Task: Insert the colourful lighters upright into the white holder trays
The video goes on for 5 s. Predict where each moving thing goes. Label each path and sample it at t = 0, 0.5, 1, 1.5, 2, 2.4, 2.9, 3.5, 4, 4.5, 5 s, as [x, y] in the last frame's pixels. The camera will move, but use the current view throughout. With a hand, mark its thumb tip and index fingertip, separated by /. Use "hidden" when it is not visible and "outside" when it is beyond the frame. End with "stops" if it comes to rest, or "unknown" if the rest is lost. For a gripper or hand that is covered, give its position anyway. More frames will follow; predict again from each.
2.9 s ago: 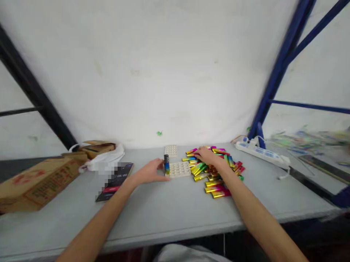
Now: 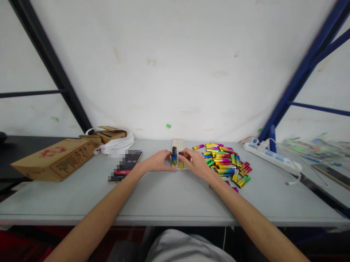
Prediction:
red and gold lighter: [181, 161] [175, 163] stops
magenta and gold lighter: hidden hidden [196, 148] [196, 138] [198, 151] [198, 145] [196, 150] [193, 153] [192, 150] [188, 150] [182, 153]
right hand: [178, 156]/[181, 160] [173, 162]/[174, 161] [199, 144]/[195, 143] [198, 138]/[196, 142] [197, 141]/[196, 146] [193, 143]/[193, 149] [195, 145]/[197, 155] [192, 145]/[195, 158] [192, 143]/[186, 153] [187, 147]/[188, 146] [180, 155]/[183, 155]

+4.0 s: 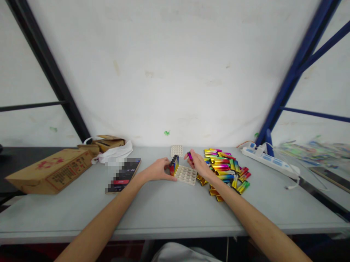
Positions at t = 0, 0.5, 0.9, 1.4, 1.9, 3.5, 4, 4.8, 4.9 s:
magenta and gold lighter: [190, 157] [187, 157] [180, 161] [181, 162] [181, 162] [181, 162] [181, 162] hidden hidden
blue and gold lighter: hidden hidden hidden [192, 160] [195, 151] [194, 158] [193, 157] [181, 162] [181, 162]
right hand: [190, 150]/[185, 160] [186, 154]/[186, 153] [179, 162]/[182, 162] [194, 162]/[192, 159] [193, 151]/[191, 150] [192, 152]/[195, 164] [193, 148]/[190, 162] [181, 165]/[182, 164] [181, 165]/[182, 165]

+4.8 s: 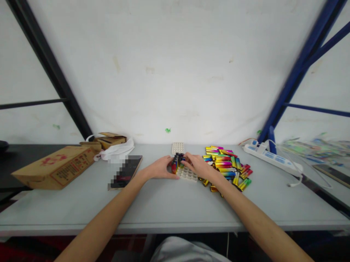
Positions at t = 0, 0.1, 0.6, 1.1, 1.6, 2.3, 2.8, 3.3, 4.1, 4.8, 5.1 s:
magenta and gold lighter: hidden hidden hidden [211, 148] [212, 147] [201, 147] [196, 153] [195, 156] [194, 157] [192, 154] [189, 160]
right hand: [182, 162]/[183, 162] [182, 162]/[183, 162] [209, 147]/[207, 144] [213, 148]/[212, 146] [211, 147]/[212, 149] [197, 142]/[198, 150] [190, 150]/[193, 158] [190, 155]/[194, 163] [187, 155]/[194, 164] [188, 154]/[189, 161] [184, 157]/[188, 163]

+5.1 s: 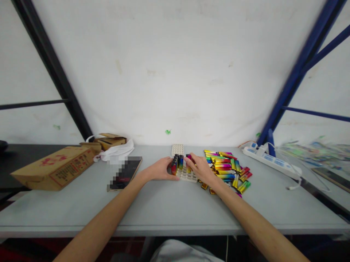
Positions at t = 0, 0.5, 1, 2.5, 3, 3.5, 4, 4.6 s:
magenta and gold lighter: [189, 162] [181, 166] [180, 165] [180, 165] [180, 165] [180, 165] [180, 165] hidden
green and gold lighter: hidden hidden [202, 157] [196, 154] [194, 160] [193, 161] [194, 161] [184, 168]
right hand: [184, 158]/[188, 165] [178, 166]/[182, 165] [202, 157]/[200, 156] [191, 152]/[191, 161] [188, 160]/[193, 167] [185, 158]/[193, 167] [187, 159]/[193, 166] [182, 162]/[186, 167]

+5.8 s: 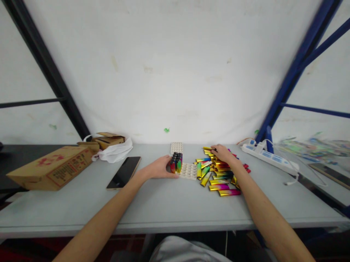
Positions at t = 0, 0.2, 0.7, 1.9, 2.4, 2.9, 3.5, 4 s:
pale pink and gold lighter: [209, 149] [209, 149] [203, 148] [191, 155] [192, 157] [187, 161] [179, 170] [176, 168]
right hand: [212, 150]/[210, 149] [211, 150]/[210, 149] [203, 141]/[205, 147] [187, 156]/[193, 163] [188, 156]/[194, 164] [185, 156]/[187, 161] [178, 171]/[183, 172] [206, 145]/[207, 152]

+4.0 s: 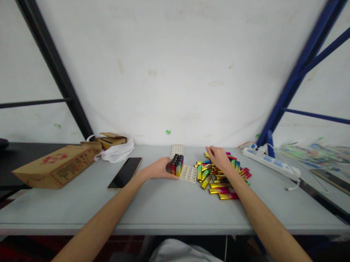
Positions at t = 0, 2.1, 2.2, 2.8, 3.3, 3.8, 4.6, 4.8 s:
purple and gold lighter: [208, 153] [197, 153] [195, 157] [196, 158] [197, 160] [195, 156] [188, 161] [187, 162]
right hand: [207, 148]/[208, 155] [193, 151]/[194, 159] [194, 149]/[195, 163] [195, 153]/[198, 163] [194, 154]/[198, 164] [195, 148]/[188, 154] [185, 159]/[187, 161] [185, 159]/[188, 162]

